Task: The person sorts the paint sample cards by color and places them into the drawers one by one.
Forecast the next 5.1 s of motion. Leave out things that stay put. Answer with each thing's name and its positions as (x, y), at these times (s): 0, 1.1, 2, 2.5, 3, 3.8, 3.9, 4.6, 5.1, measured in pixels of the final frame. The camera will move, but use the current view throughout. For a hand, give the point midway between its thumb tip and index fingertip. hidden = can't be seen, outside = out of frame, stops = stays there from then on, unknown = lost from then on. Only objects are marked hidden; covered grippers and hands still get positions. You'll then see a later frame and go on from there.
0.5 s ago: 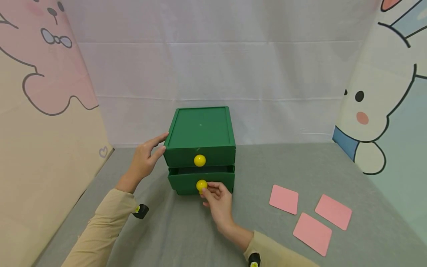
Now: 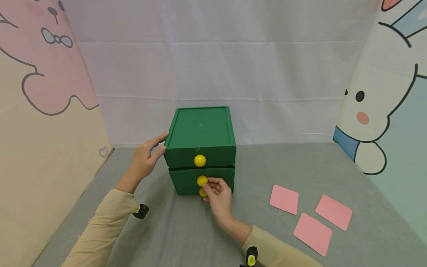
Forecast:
green bottom drawer with yellow knob: (203, 192) (203, 192) (203, 192) (204, 188) (204, 190) (204, 201) (204, 202) (204, 211) (204, 215)
right hand: (204, 182) (204, 178) (204, 191) (204, 191) (203, 195) (204, 209) (205, 212) (205, 224) (205, 231)

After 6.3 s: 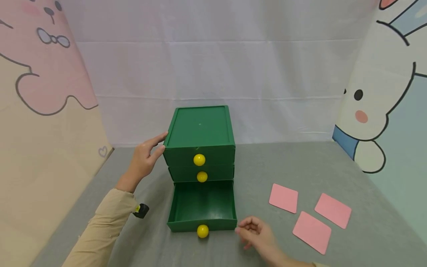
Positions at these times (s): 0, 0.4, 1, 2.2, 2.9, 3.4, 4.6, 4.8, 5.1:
pink paint sample card: (284, 198) (284, 198) (283, 198) (266, 191) (234, 194) (207, 198) (191, 205) stops
right hand: (236, 226) (271, 200) (284, 200) (267, 192) (235, 195) (210, 201) (193, 206) stops

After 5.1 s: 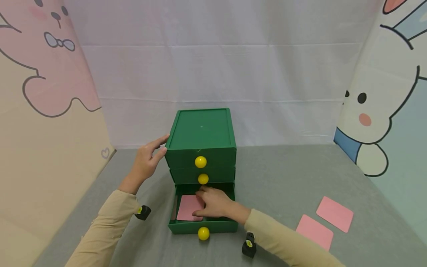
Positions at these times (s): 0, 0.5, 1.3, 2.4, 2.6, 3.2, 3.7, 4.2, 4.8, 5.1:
pink paint sample card: (315, 234) (315, 234) (315, 234) (314, 236) (313, 236) (309, 239) (289, 222) (254, 209) (217, 202) (208, 203)
right hand: (193, 206) (204, 203) (279, 201) (313, 236) (312, 235) (309, 223) (289, 206) (254, 194) (219, 188) (211, 190)

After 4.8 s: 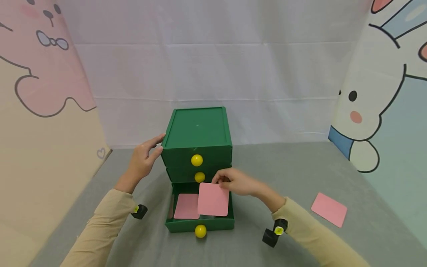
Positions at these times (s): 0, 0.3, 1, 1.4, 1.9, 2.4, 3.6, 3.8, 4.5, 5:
pink paint sample card: (213, 200) (205, 201) (198, 207) (197, 208) (195, 211) stops
right hand: (215, 186) (207, 188) (201, 197) (201, 199) (207, 194) (230, 183) (323, 200) (329, 202) (328, 206) (328, 200)

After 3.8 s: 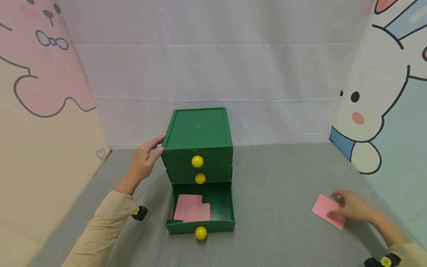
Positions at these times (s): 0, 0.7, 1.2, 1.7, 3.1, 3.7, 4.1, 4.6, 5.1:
pink paint sample card: (330, 211) (329, 211) (326, 212) (314, 207) (248, 196) (219, 202) (212, 207) (209, 210) (210, 214)
right hand: (330, 204) (330, 208) (330, 202) (317, 196) (249, 181) (222, 189) (216, 193) (214, 197) (213, 201)

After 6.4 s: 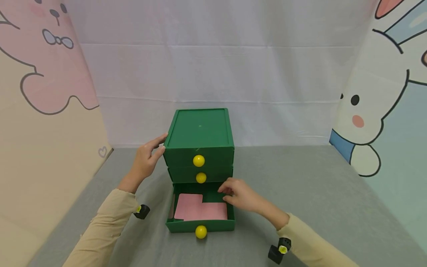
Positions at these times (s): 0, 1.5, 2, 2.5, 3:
green bottom drawer with yellow knob: (201, 217) (201, 216) (201, 211) (201, 203) (202, 195)
right hand: (220, 197) (203, 232) (203, 224) (203, 212) (203, 201)

